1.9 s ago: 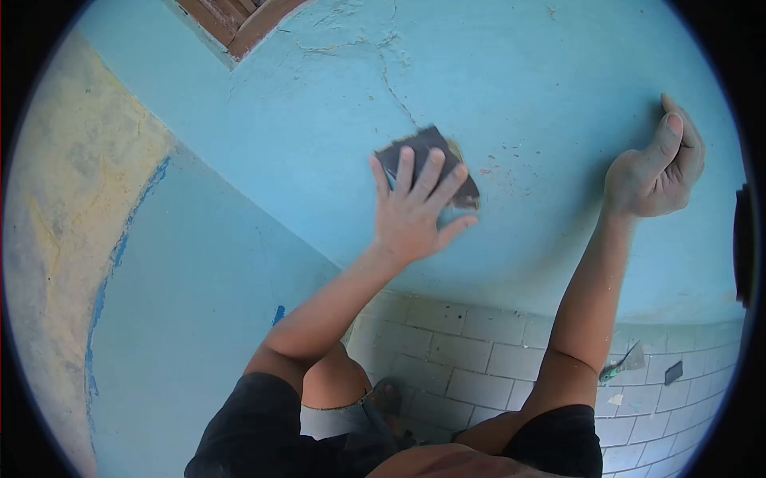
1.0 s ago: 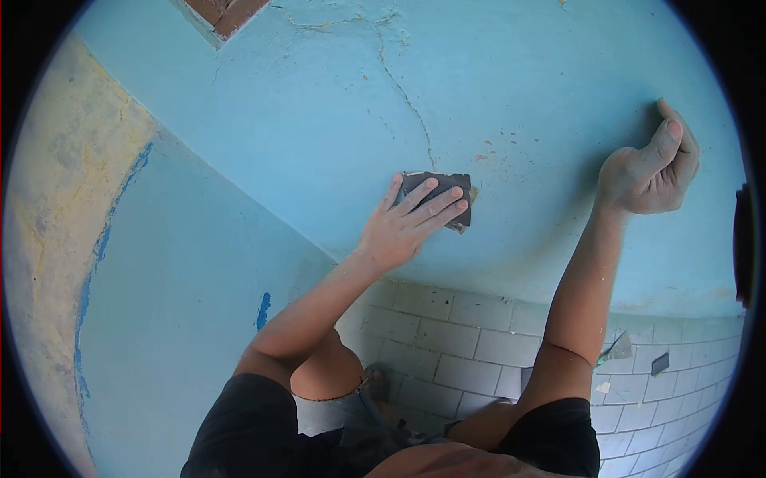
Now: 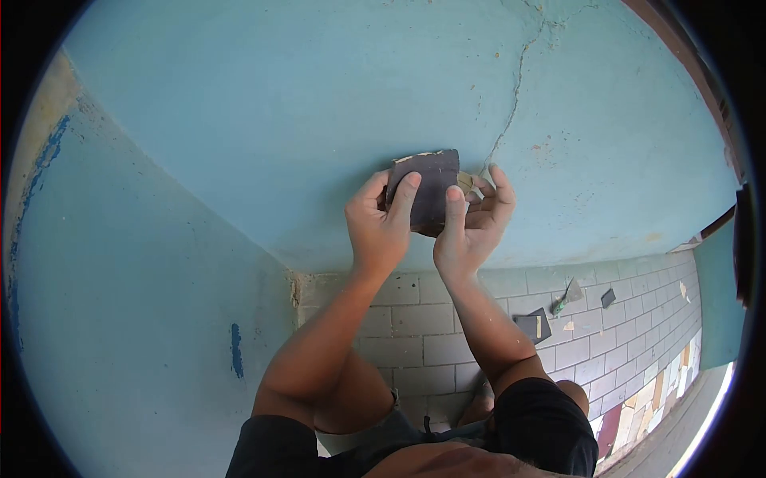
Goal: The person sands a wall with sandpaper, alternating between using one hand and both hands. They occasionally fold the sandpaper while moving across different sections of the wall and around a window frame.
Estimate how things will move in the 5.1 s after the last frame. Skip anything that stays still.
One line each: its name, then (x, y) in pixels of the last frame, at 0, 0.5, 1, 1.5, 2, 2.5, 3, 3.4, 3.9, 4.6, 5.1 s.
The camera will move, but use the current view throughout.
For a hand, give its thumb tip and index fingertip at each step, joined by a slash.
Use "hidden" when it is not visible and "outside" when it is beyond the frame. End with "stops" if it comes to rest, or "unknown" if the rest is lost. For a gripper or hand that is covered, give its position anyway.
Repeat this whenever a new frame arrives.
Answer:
worn dark sandpaper with frayed edges: (425, 189) (419, 201) (470, 226) (524, 182) (476, 178) (467, 161) (480, 145) (484, 143) (473, 162) (465, 166) (466, 168)
left hand: (418, 184)/(410, 174) (403, 193)/(399, 176) (470, 259)/(484, 263) (494, 272)/(501, 215) (450, 233)/(450, 186) (440, 231)/(428, 177) (433, 235)/(403, 178) (437, 239)/(404, 179) (425, 234)/(398, 181) (421, 233)/(400, 181) (433, 242)/(414, 186)
right hand: (453, 190)/(493, 169) (431, 194)/(473, 168) (495, 221)/(487, 182) (493, 206)/(538, 191) (485, 182)/(506, 176) (480, 154)/(495, 159) (499, 140)/(511, 147) (501, 137)/(514, 144) (487, 155)/(500, 162) (478, 160)/(489, 168) (481, 160)/(496, 164)

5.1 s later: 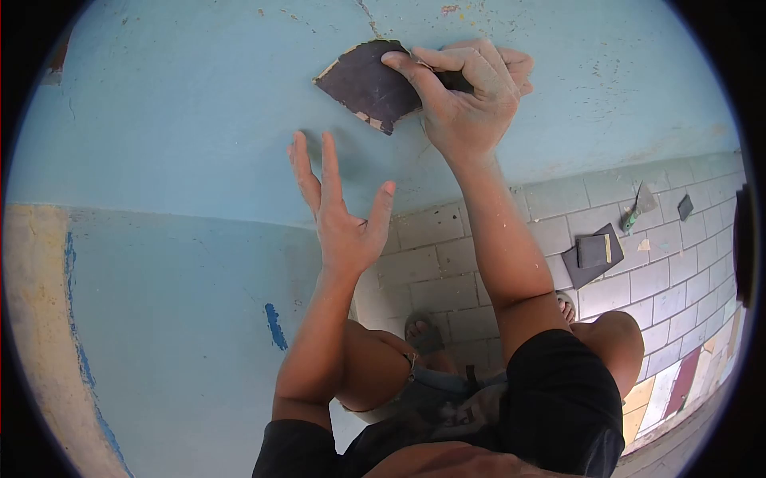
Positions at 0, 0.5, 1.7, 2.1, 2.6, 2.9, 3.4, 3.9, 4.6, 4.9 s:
worn dark sandpaper with frayed edges: (376, 85) (397, 93) (402, 36) (505, 60) (499, 49) (434, 143) (418, 164) (415, 159) (418, 161) (408, 177)
left hand: (392, 185)/(328, 134) (387, 185)/(320, 137) (325, 209)/(250, 180) (334, 195)/(269, 166) (371, 186)/(309, 149) (395, 178)/(341, 140) (362, 177)/(330, 146) (365, 178)/(331, 146) (400, 172)/(389, 154) (383, 170)/(381, 162)
right hand: (399, 63)/(416, 60) (411, 75)/(442, 80) (344, 104)/(419, 34) (416, 80)/(526, 58) (400, 83)/(498, 31) (379, 173)/(427, 133) (381, 191)/(417, 154) (382, 190)/(409, 153) (398, 193)/(404, 159) (417, 178)/(424, 151)

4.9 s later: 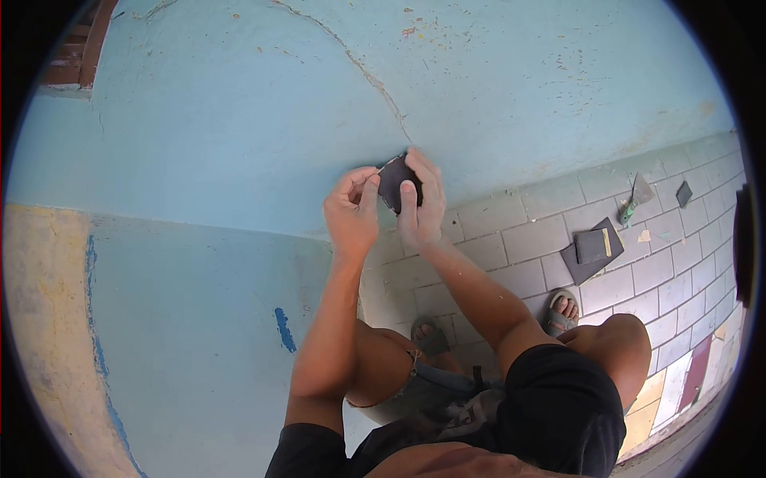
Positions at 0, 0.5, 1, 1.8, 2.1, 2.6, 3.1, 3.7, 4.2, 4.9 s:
worn dark sandpaper with frayed edges: (399, 182) (381, 171) (378, 177) (444, 143) (444, 141) (445, 139) (437, 148) (440, 125) (443, 125) (439, 144)
left hand: (376, 177)/(374, 170) (361, 190)/(355, 169) (334, 196)/(336, 189) (372, 191)/(354, 167) (386, 198)/(371, 173) (403, 195)/(387, 168) (396, 206)/(377, 176) (382, 195)/(365, 171) (379, 198)/(363, 173) (385, 185)/(370, 164)
right hand: (405, 182)/(411, 157) (400, 163)/(404, 154) (366, 187)/(374, 176) (444, 131)/(457, 134) (446, 133)/(458, 135) (448, 130)/(458, 131) (439, 138)/(452, 147) (439, 121)/(461, 141) (443, 110)/(466, 132) (440, 127)/(462, 147)

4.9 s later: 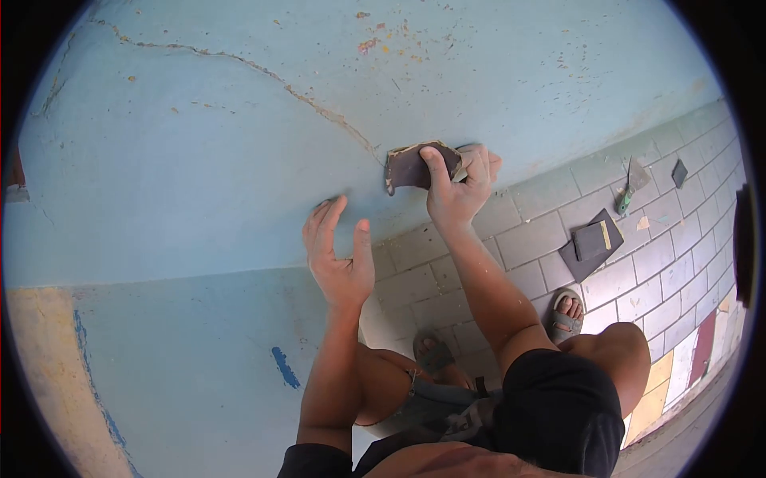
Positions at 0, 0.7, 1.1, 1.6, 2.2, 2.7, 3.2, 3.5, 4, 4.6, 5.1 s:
worn dark sandpaper with frayed edges: (420, 166) (355, 216) (381, 203) (436, 160) (429, 158) (416, 163) (409, 180) (468, 44) (465, 59) (347, 200) (299, 229)
left hand: (364, 223)/(344, 201) (331, 231)/(315, 212) (380, 260)/(369, 251) (346, 272)/(324, 232) (371, 249)/(340, 217) (348, 247)/(315, 217) (356, 241)/(318, 209) (350, 253)/(313, 220) (344, 259)/(309, 227) (272, 245)/(259, 227) (253, 262)/(270, 230)
right hand: (420, 145)/(447, 167) (358, 220)/(390, 210) (349, 256)/(385, 237) (403, 187)/(427, 166) (396, 179)/(422, 149) (382, 180)/(418, 144) (379, 204)/(420, 168) (393, 81)/(504, 27) (367, 118)/(480, 58) (342, 244)/(345, 203) (308, 232)/(311, 190)

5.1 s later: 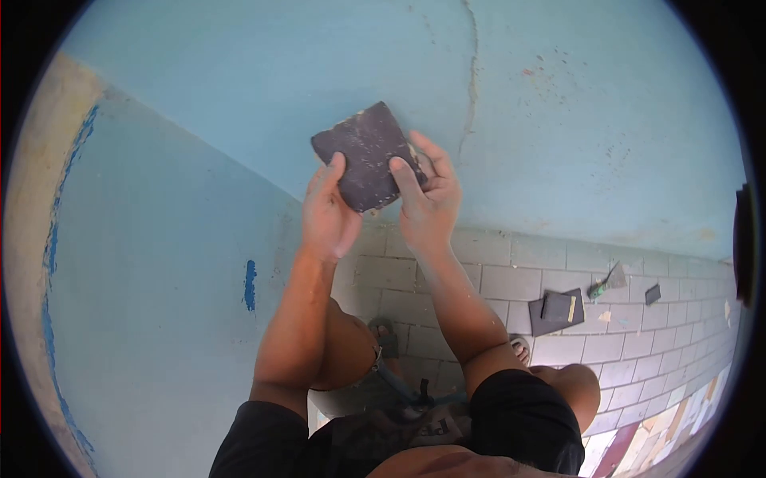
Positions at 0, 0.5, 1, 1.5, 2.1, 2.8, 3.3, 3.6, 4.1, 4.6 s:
worn dark sandpaper with frayed edges: (367, 158) (276, 62) (505, 261) (472, 315) stops
folded dark sandpaper with yellow backing: (558, 307) (558, 307) (567, 310) (557, 227) (431, 148) (248, 27) (266, 37) (199, 63) (192, 80) (206, 73)
left hand: (331, 154)/(358, 140) (326, 81)/(298, 46) (511, 265)/(517, 257) (525, 231)/(501, 217) (410, 146)/(437, 128) (299, 11)/(218, 20) (313, 25)/(236, 33) (226, 39)/(179, 63) (242, 39)/(192, 60) (263, 32)/(201, 58)
right hand: (400, 156)/(413, 131) (491, 150)/(509, 141) (563, 283)/(576, 298) (551, 224)/(568, 228) (454, 198)/(466, 131) unknown

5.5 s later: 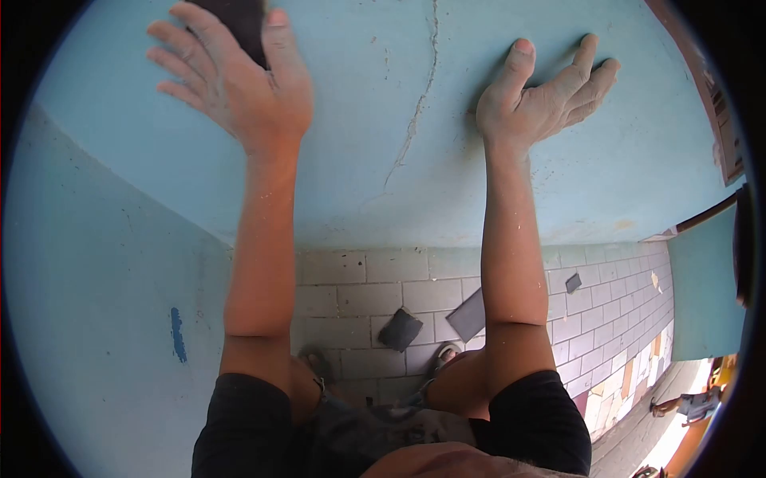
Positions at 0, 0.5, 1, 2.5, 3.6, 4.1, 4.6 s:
folded dark sandpaper with yellow backing: (230, 26) (318, 28) (361, 156) (277, 43) (258, 68) (343, 92) (418, 124)
left hand: (295, 16)/(193, 3) (376, 42)/outside (368, 157)/(347, 107) (319, 58)/(263, 15) (350, 75)/(246, 43) (401, 125)/(341, 68) (452, 173)/(446, 109)
right hand: (513, 42)/(588, 41) (521, 49)/(592, 45) (513, 41)/(579, 34) (520, 44)/(576, 35) (519, 47)/(569, 34) (513, 43)/(560, 29) (509, 46)/(554, 30)

